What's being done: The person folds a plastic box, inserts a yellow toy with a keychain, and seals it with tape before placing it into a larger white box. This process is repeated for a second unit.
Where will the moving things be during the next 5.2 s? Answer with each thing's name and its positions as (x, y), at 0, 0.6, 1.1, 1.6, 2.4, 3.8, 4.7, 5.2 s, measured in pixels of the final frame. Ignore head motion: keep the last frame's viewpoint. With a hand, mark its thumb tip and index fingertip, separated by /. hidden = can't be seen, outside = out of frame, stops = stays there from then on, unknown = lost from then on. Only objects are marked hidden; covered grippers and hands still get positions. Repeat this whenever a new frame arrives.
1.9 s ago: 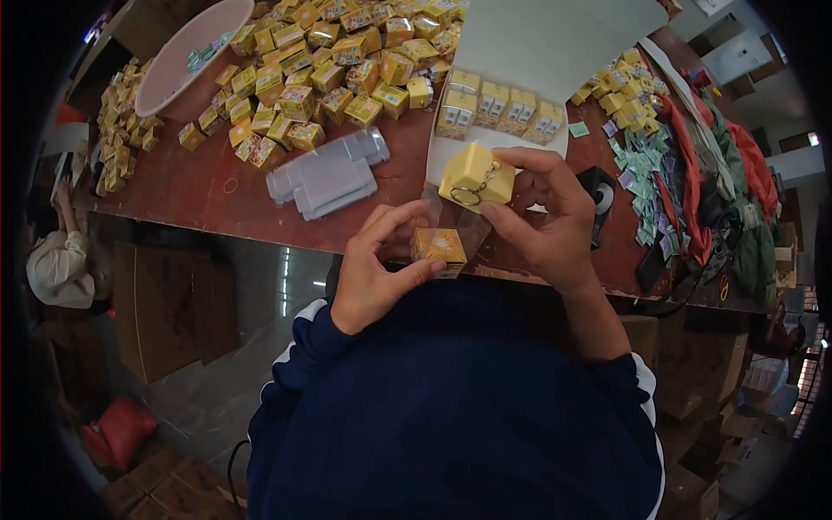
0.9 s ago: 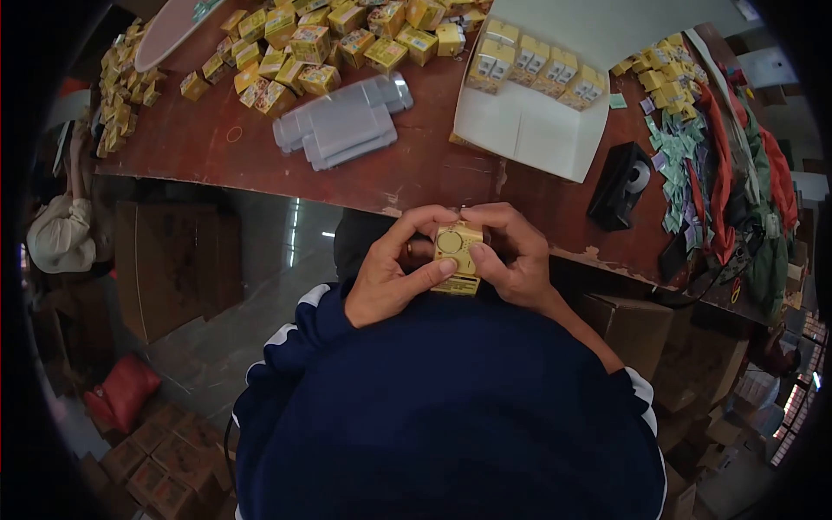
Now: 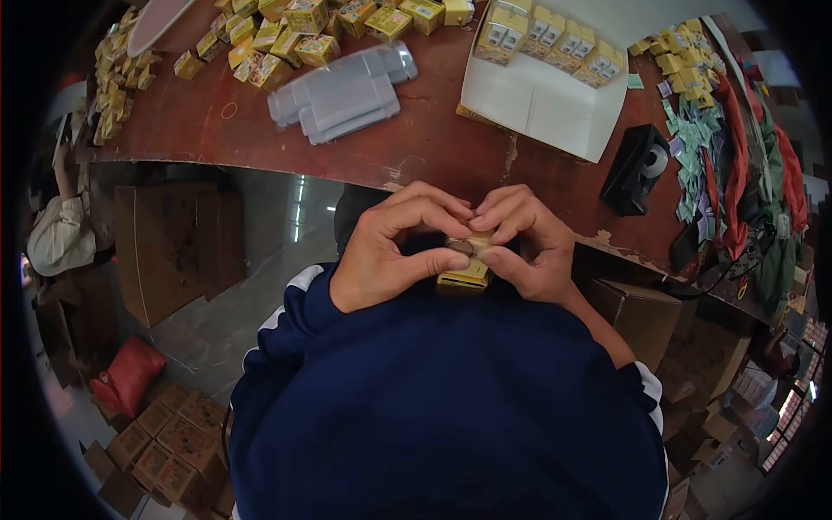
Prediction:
clear plastic box with yellow carton: (464, 263) (465, 261) (463, 264) (464, 264) (469, 260) (502, 218) (496, 218) (500, 189)
yellow keychain toy: (467, 252) (465, 255) (463, 257) (464, 257) (469, 254) (507, 207) (501, 207) (505, 180)
left hand: (463, 260)/(462, 239) (463, 236)/(466, 225) (461, 240)/(464, 230) (461, 235)/(459, 227) (460, 241)/(465, 228) (493, 222)/(496, 198) (487, 220)/(488, 195) (491, 205)/(496, 180)
right hand: (479, 257)/(494, 242) (478, 240)/(489, 235) (479, 243)/(485, 241) (478, 237)/(486, 233) (485, 240)/(492, 232) (643, 197)/(637, 195) (630, 203)/(623, 211) (654, 220)/(653, 218)

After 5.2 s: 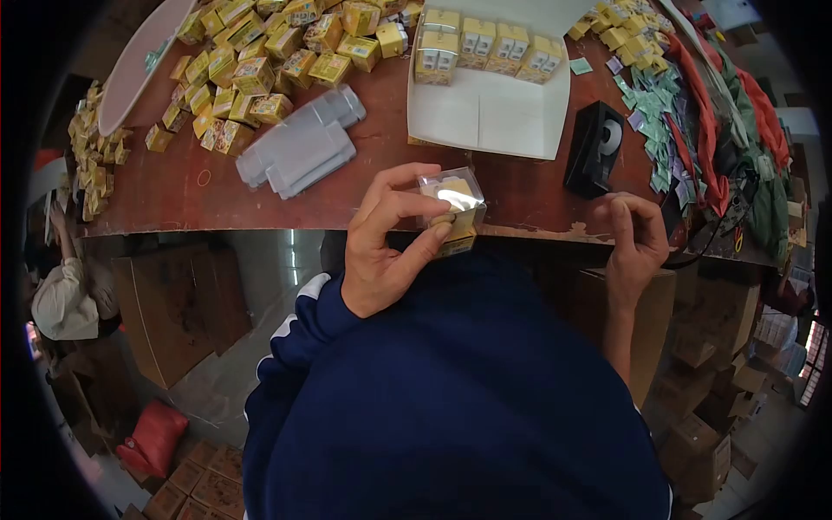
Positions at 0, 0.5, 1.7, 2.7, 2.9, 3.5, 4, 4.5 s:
clear plastic box with yellow carton: (452, 212) (441, 193) (461, 197) (477, 65) stops
yellow keychain toy: (454, 203) (441, 190) (462, 182) (478, 58) stops
clear folding plastic box: hidden hidden hidden hidden hidden hidden (283, 148) (313, 139)
left hand: (445, 230)/(443, 207) (438, 222)/(449, 204) (466, 226)/(442, 158) (433, 157)/(427, 111) (421, 161)/(408, 117) (372, 201)/(361, 194) (344, 186)/(329, 179) (314, 152)/(281, 118)
right hand: (617, 203)/(616, 202) (470, 212)/(477, 148) (502, 240)/(501, 123) (484, 81)/(482, 43) (482, 85)/(480, 42) (489, 213)/(491, 209) (496, 202)/(496, 198) (493, 201)/(497, 202)

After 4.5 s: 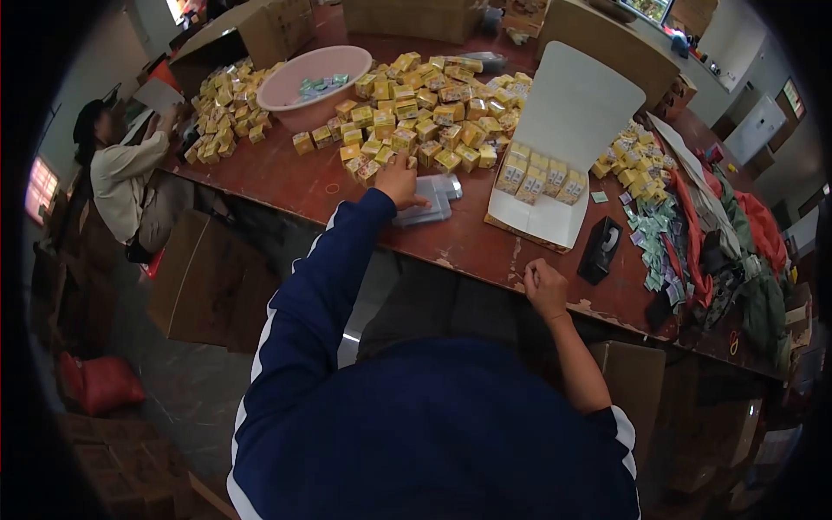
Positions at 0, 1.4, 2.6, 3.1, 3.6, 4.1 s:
clear folding plastic box: (426, 198) (484, 246) (463, 290) (471, 264) (437, 246) (402, 245)
left hand: (423, 207)/(408, 177) (459, 256)/(463, 241) (454, 275)/(454, 269) (441, 252)/(450, 282) (407, 233)/(442, 229) (392, 250)/(401, 233)
right hand: (528, 270)/(531, 270) (493, 284)/(480, 255) (481, 287)/(473, 287) (499, 259)/(484, 282) (455, 225)/(454, 210) (401, 148)/(414, 131)

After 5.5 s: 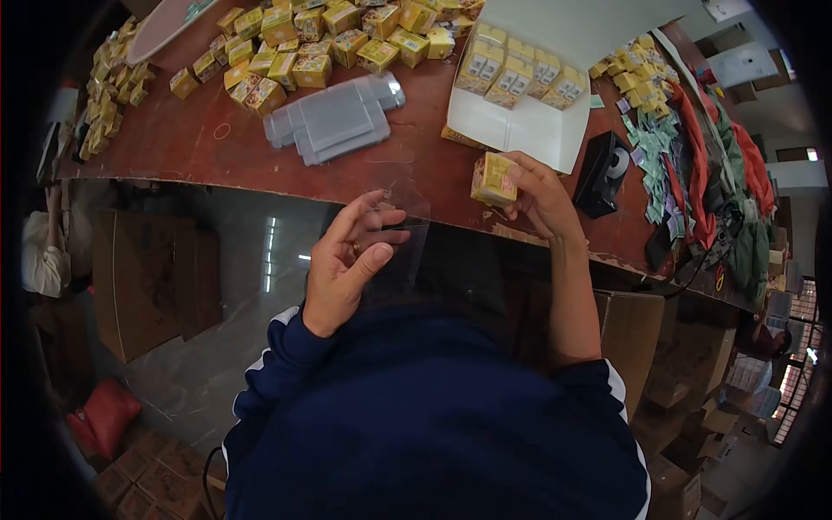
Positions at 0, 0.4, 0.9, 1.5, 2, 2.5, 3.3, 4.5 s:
clear folding plastic box: (394, 231) (398, 232) (394, 235) (397, 240) (396, 242) (404, 246) (410, 241) (406, 249)
small yellow printed carton: (495, 179) (489, 181) (486, 192) (488, 196) (478, 187) (490, 189) (417, 228) (406, 248)
left hand: (389, 247)/(380, 192) (394, 247)/(385, 192) (390, 247)/(382, 196) (391, 252)/(383, 202) (391, 251)/(382, 201) (396, 258)/(385, 202) (406, 259)/(395, 206) (399, 250)/(397, 205)
right hand: (510, 170)/(491, 163) (510, 200)/(503, 170) (515, 203)/(504, 168) (489, 218)/(506, 189) (481, 214)/(492, 184) (498, 208)/(507, 195) (439, 242)/(424, 205) (426, 247)/(418, 222)

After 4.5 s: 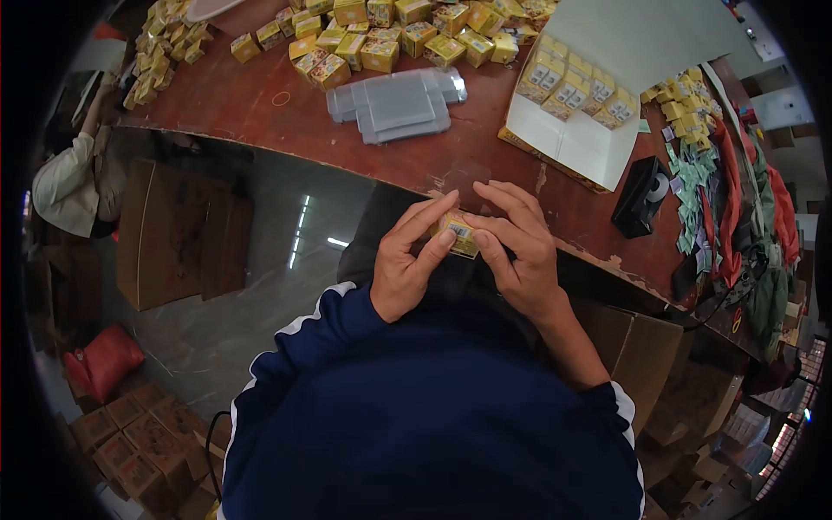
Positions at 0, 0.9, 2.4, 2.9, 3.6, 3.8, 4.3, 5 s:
clear folding plastic box: (458, 235) (440, 273) (436, 280) (468, 241) (468, 238) (467, 236) (462, 232) (485, 219)
small yellow printed carton: (458, 234) (440, 271) (436, 278) (462, 235) (463, 233) (462, 232) (457, 228) (485, 216)
left hand: (451, 234)/(454, 192) (430, 260)/(435, 250) (426, 293)/(436, 276) (438, 256)/(445, 235) (444, 252)/(449, 232) (444, 250)/(449, 231) (441, 246)/(443, 224) (474, 249)/(488, 234)
right hand: (477, 236)/(473, 211) (454, 271)/(453, 262) (448, 287)/(451, 277) (674, 227)/(668, 223) (652, 219)/(649, 222) (657, 226)/(653, 230) (641, 223)/(631, 230) (539, 260)/(536, 251)

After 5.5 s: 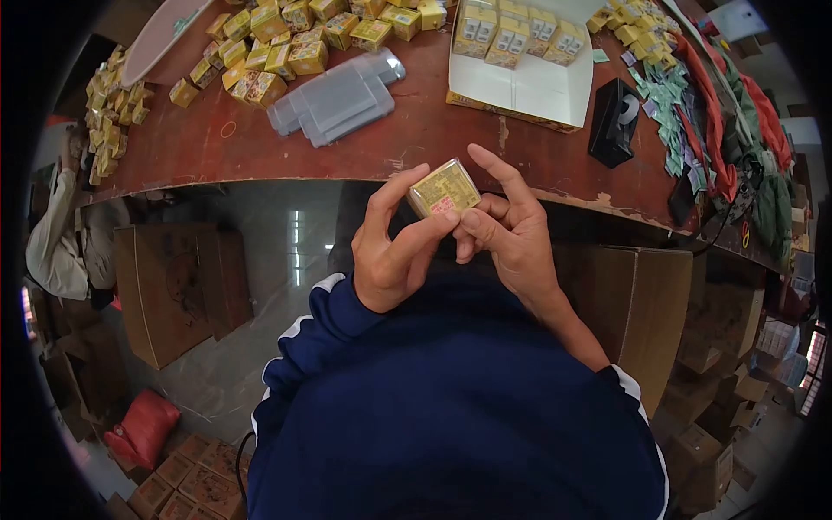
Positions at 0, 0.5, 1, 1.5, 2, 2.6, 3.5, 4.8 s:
clear folding plastic box: (445, 194) (450, 192) (450, 177) (399, 164) (415, 182) (379, 188) (402, 218) (391, 283)
small yellow printed carton: (445, 192) (450, 190) (469, 165) (405, 174) (418, 194) (379, 197) (405, 229) (381, 303)
yellow keychain toy: hidden hidden hidden hidden hidden outside (474, 106) (460, 221)
left hand: (439, 226)/(452, 210) (447, 228)/(442, 197) (417, 199)/(371, 139) (393, 179)/(369, 129) (412, 203)/(395, 164) (374, 208)/(355, 166) (410, 247)/(387, 194) (338, 289)/(423, 237)
right hand: (467, 213)/(472, 151) (468, 205)/(478, 173) (465, 209)/(462, 152) (556, 87)/(548, 68) (443, 8)/outside (423, 4)/outside (488, 145)/(495, 77) (479, 227)/(443, 191)

